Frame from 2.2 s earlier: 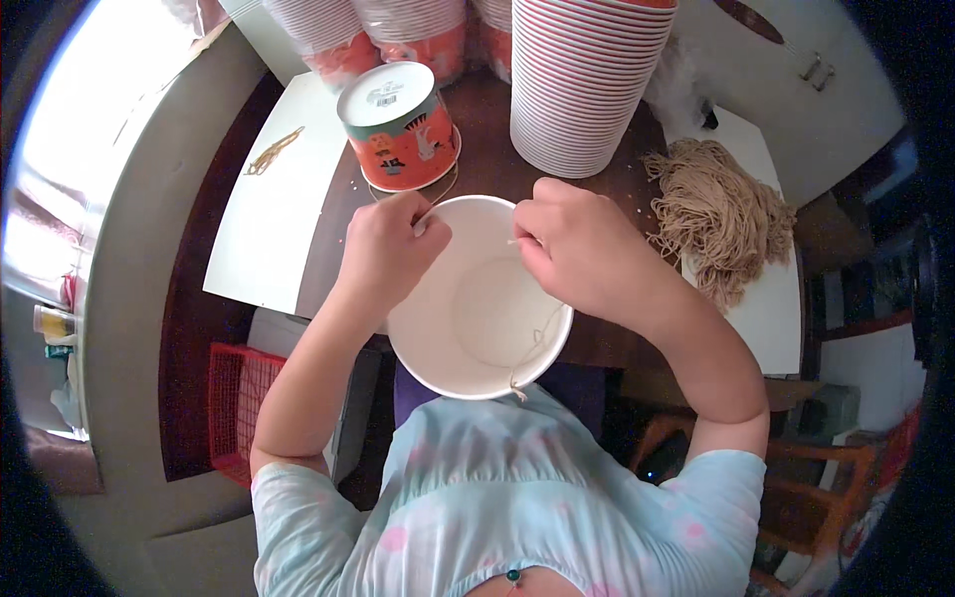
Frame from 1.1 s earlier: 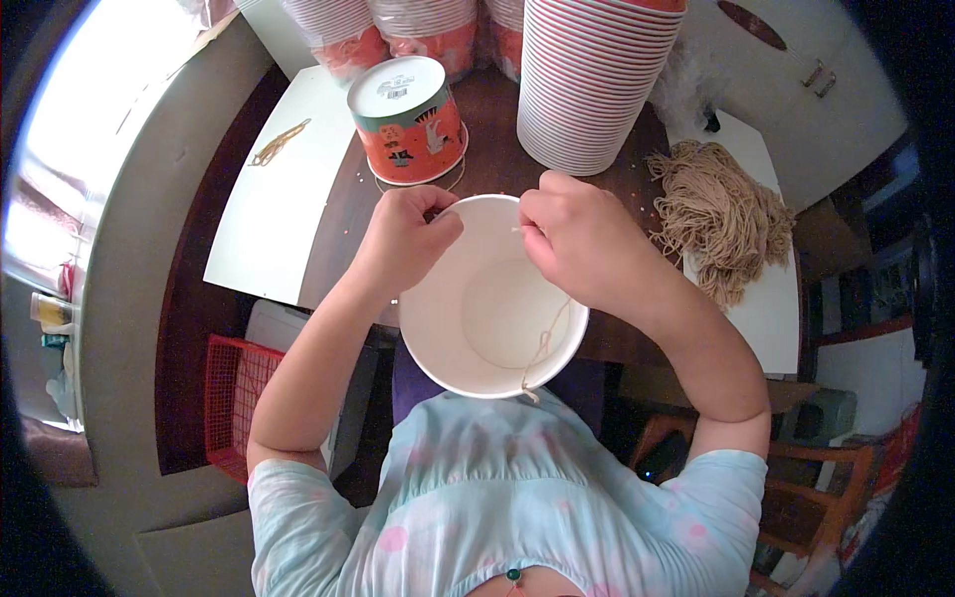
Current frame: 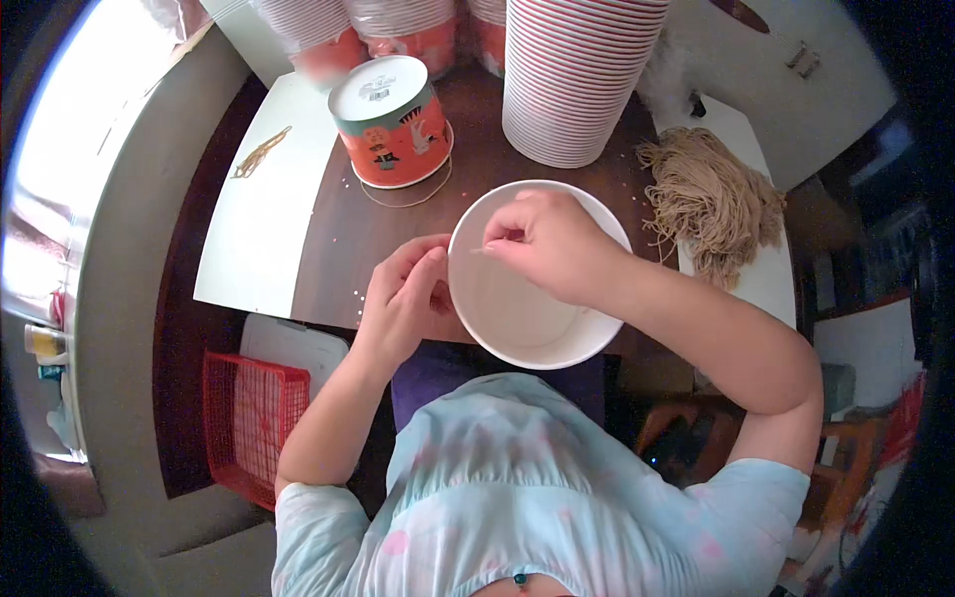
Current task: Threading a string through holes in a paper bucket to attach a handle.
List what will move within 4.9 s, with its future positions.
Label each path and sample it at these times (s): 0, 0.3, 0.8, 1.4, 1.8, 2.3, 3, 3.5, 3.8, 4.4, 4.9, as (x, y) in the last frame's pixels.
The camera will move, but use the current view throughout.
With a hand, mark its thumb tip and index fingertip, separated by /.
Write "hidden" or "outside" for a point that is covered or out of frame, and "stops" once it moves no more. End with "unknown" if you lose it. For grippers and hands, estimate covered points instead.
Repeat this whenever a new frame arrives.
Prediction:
orange paper bucket with white inside: (537, 278) (539, 279) (543, 278) (549, 282) (555, 291) (540, 297) (566, 282) (547, 296) (574, 269) (489, 209) (445, 207)
piece of tan twine: (480, 249) (481, 244) (472, 247) (459, 302) (499, 316) (475, 301) (484, 304) (506, 342) (523, 319) (482, 288) (463, 279)
left hand: (439, 246)/(458, 244) (438, 240)/(456, 241) (449, 248)/(462, 243) (439, 300)/(439, 303) (452, 278)/(466, 286) (446, 304)/(455, 307) (460, 296)/(467, 302) (480, 355)/(476, 348) (500, 332)/(494, 323) (474, 302)/(469, 301) (453, 302)/(449, 297)
right hand: (493, 251)/(497, 247) (482, 247)/(489, 244) (478, 250)/(485, 249) (523, 327)/(521, 292) (519, 330)/(528, 312) (504, 290)/(514, 272) (514, 332)/(510, 322) (499, 385)/(499, 376) (516, 363)/(517, 352) (499, 309)/(493, 284) (484, 292)/(463, 291)

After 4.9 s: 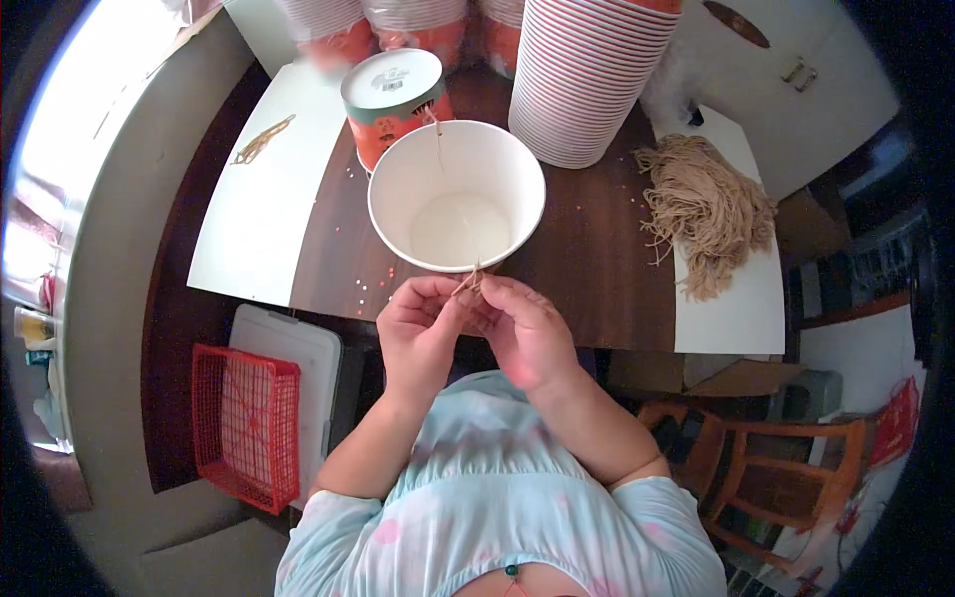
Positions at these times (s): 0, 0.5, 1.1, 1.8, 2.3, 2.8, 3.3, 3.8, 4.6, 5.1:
orange paper bucket with white inside: (457, 197) (469, 198) (476, 202) (468, 207) (494, 226) (477, 223) (352, 49) (406, 118) stops
orange paper bucket with white inside: hidden hidden hidden hidden outside outside outside outside hidden (612, 153)
piece of tan twine: (472, 269) (471, 221) (472, 236) (458, 228) (472, 298) (498, 314) (357, 144) (355, 155) (351, 168) (351, 168)
left hand: (462, 291)/(457, 286) (468, 302)/(463, 292) (453, 293)/(453, 286) (483, 315)/(475, 324) (446, 317)/(438, 332) (360, 281)/(379, 257) (323, 107)/(276, 39) (415, 168)/(364, 116) (628, 20)/outside (528, 157)/(539, 121)
right hand: (492, 282)/(471, 281) (498, 281)/(468, 276) (517, 280)/(489, 276) (487, 324)/(488, 301) (493, 324)/(498, 303) (554, 194)/(552, 166) (420, 32)/(427, 1) (460, 124)/(462, 110) unknown

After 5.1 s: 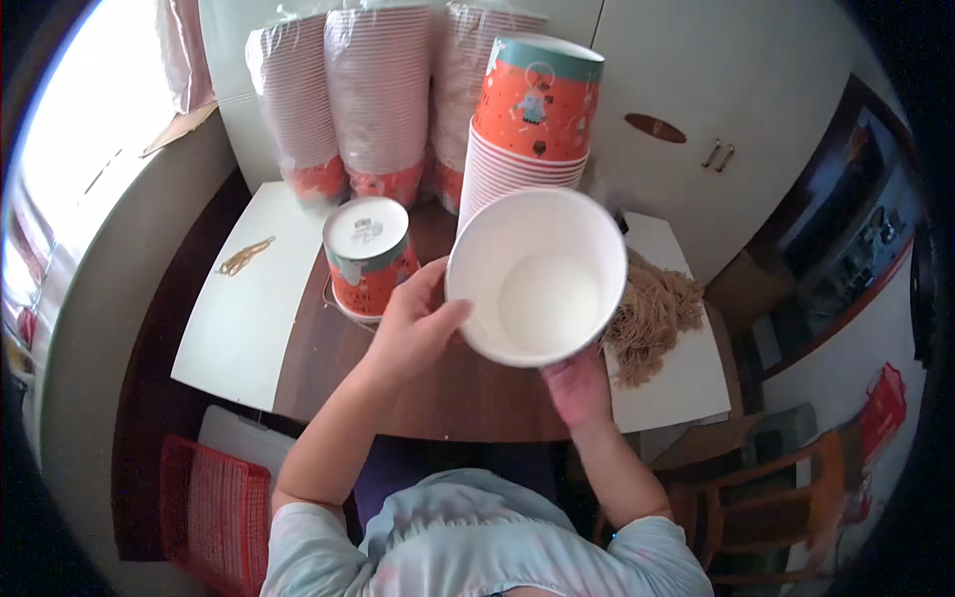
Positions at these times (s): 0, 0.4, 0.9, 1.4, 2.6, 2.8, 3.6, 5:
orange paper bucket with white inside: (536, 278) (449, 361) (463, 367) (463, 367) (467, 373) (469, 372) (475, 375) (452, 324)
piece of tan twine: hidden hidden (587, 344) (524, 387) (536, 333) (536, 332) (532, 324) (447, 398)
left hand: (464, 294)/(472, 264) (383, 358)/(394, 324) (397, 392)/(384, 338) (489, 402)/(489, 378) (395, 328)/(401, 322) (399, 329)/(407, 324) (410, 337)/(419, 329) (423, 406)/(438, 386)
right hand: (582, 340)/(571, 319) (590, 346)/(590, 339) (596, 355)/(598, 354) (545, 381)/(543, 377) (433, 343)/(436, 342) (436, 333)/(439, 331) (430, 335)/(433, 332) (442, 429)/(445, 423)

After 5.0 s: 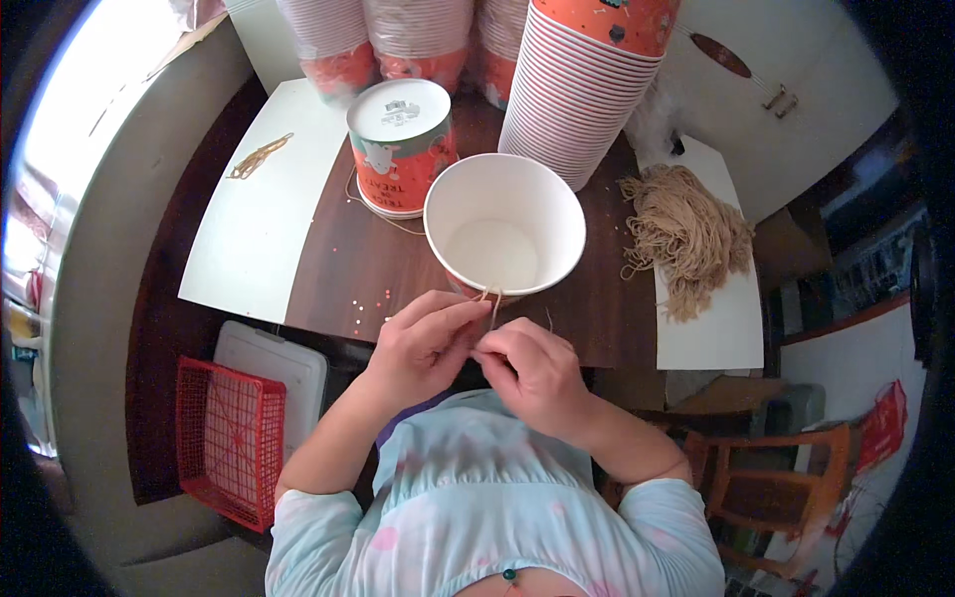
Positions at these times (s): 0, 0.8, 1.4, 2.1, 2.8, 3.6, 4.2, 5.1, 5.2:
orange paper bucket with white inside: (504, 225) (508, 228) (478, 226) (443, 229) (449, 227) (440, 221) (433, 246) (512, 266) (512, 266)
piece of tan twine: (494, 313) (501, 360) (467, 312) (458, 311) (460, 310) (452, 322) (496, 364) (477, 250) (488, 256)
left hand: (463, 322)/(485, 298) (474, 330)/(470, 298) (464, 316)/(449, 306) (447, 320)/(434, 315) (450, 321)/(446, 315) (440, 321)/(445, 317) (495, 422)/(502, 421) (474, 246)/(490, 202) (451, 259)/(471, 219)
right hand: (483, 351)/(490, 345) (498, 308)/(490, 294) (483, 316)/(484, 301) (474, 305)/(455, 303) (486, 298)/(462, 295) (495, 298)/(507, 268) (484, 311)/(485, 308) (482, 264)/(462, 255) (510, 242)/(504, 262)

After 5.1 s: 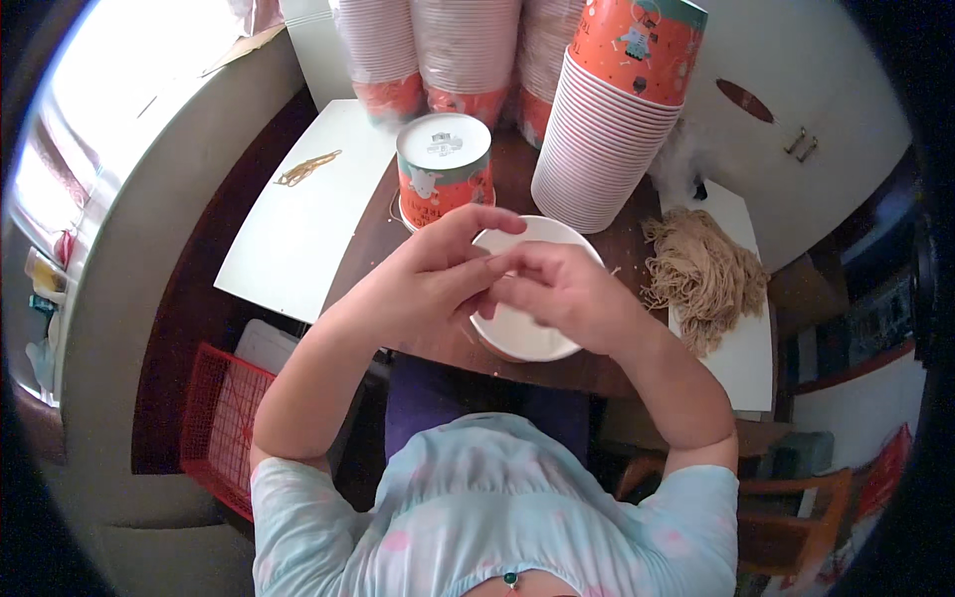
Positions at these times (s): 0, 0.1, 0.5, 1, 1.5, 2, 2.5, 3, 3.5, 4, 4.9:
orange paper bucket with white inside: (534, 290) (534, 290) (534, 290) (536, 288) (502, 316) (512, 317) (505, 324) (512, 321) (516, 325) (518, 331) (555, 323)
piece of tan twine: (504, 272) (513, 278) (502, 306) (565, 237) (567, 331) (551, 345) (542, 368) (538, 369) (544, 374) (547, 376) (509, 287)
left hand: (502, 267)/(519, 231) (481, 277)/(501, 245) (485, 305)/(508, 267) (483, 276)/(458, 210) (451, 266)/(456, 248) (445, 267)/(462, 250) (460, 271)/(456, 267) (468, 270)/(464, 266) (469, 274)/(471, 269) (482, 278)/(470, 277) (486, 294)/(490, 285)
right hand: (507, 283)/(491, 275) (534, 267)/(527, 285) (522, 309)/(515, 239) (535, 237)/(537, 233) (560, 289)/(566, 285) (571, 292)/(576, 290) (565, 318)/(573, 316) (569, 313)/(576, 312) (576, 313)/(583, 313) (580, 315)/(589, 315) (518, 287)/(522, 293)

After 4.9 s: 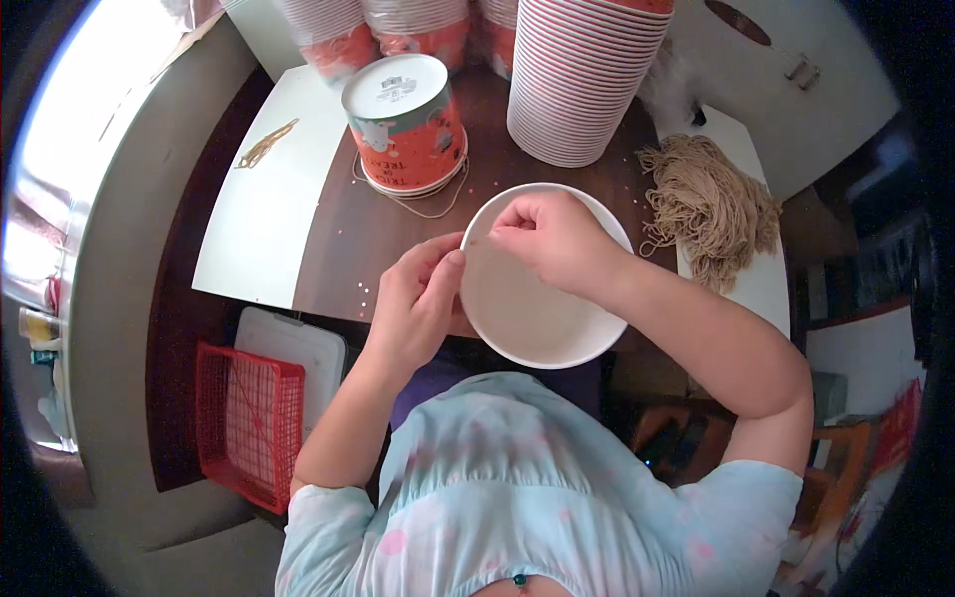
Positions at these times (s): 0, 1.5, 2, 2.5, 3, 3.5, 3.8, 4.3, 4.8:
orange paper bucket with white inside: (545, 278) (557, 260) (512, 228) (505, 253) (514, 252) (504, 262) (456, 237) (443, 233) (460, 229)
piece of tan twine: (486, 240) (481, 263) (506, 306) (440, 296) (457, 286) (457, 333) (460, 325) (451, 323) (456, 254)
left hand: (458, 253)/(464, 241) (448, 262)/(451, 265) (428, 292)/(444, 297) (446, 307)/(460, 307) (445, 310)/(458, 309) (441, 343)/(433, 335) (452, 339)/(448, 334) (439, 335)/(432, 327) (451, 340)/(445, 321)
right hand: (496, 240)/(502, 245) (502, 278)/(509, 264) (543, 315)/(552, 295) (506, 234)/(509, 213) (475, 331)/(474, 303) (481, 384)/(479, 368) (489, 343)/(481, 322) (475, 323)/(448, 317) (482, 313)/(451, 312)

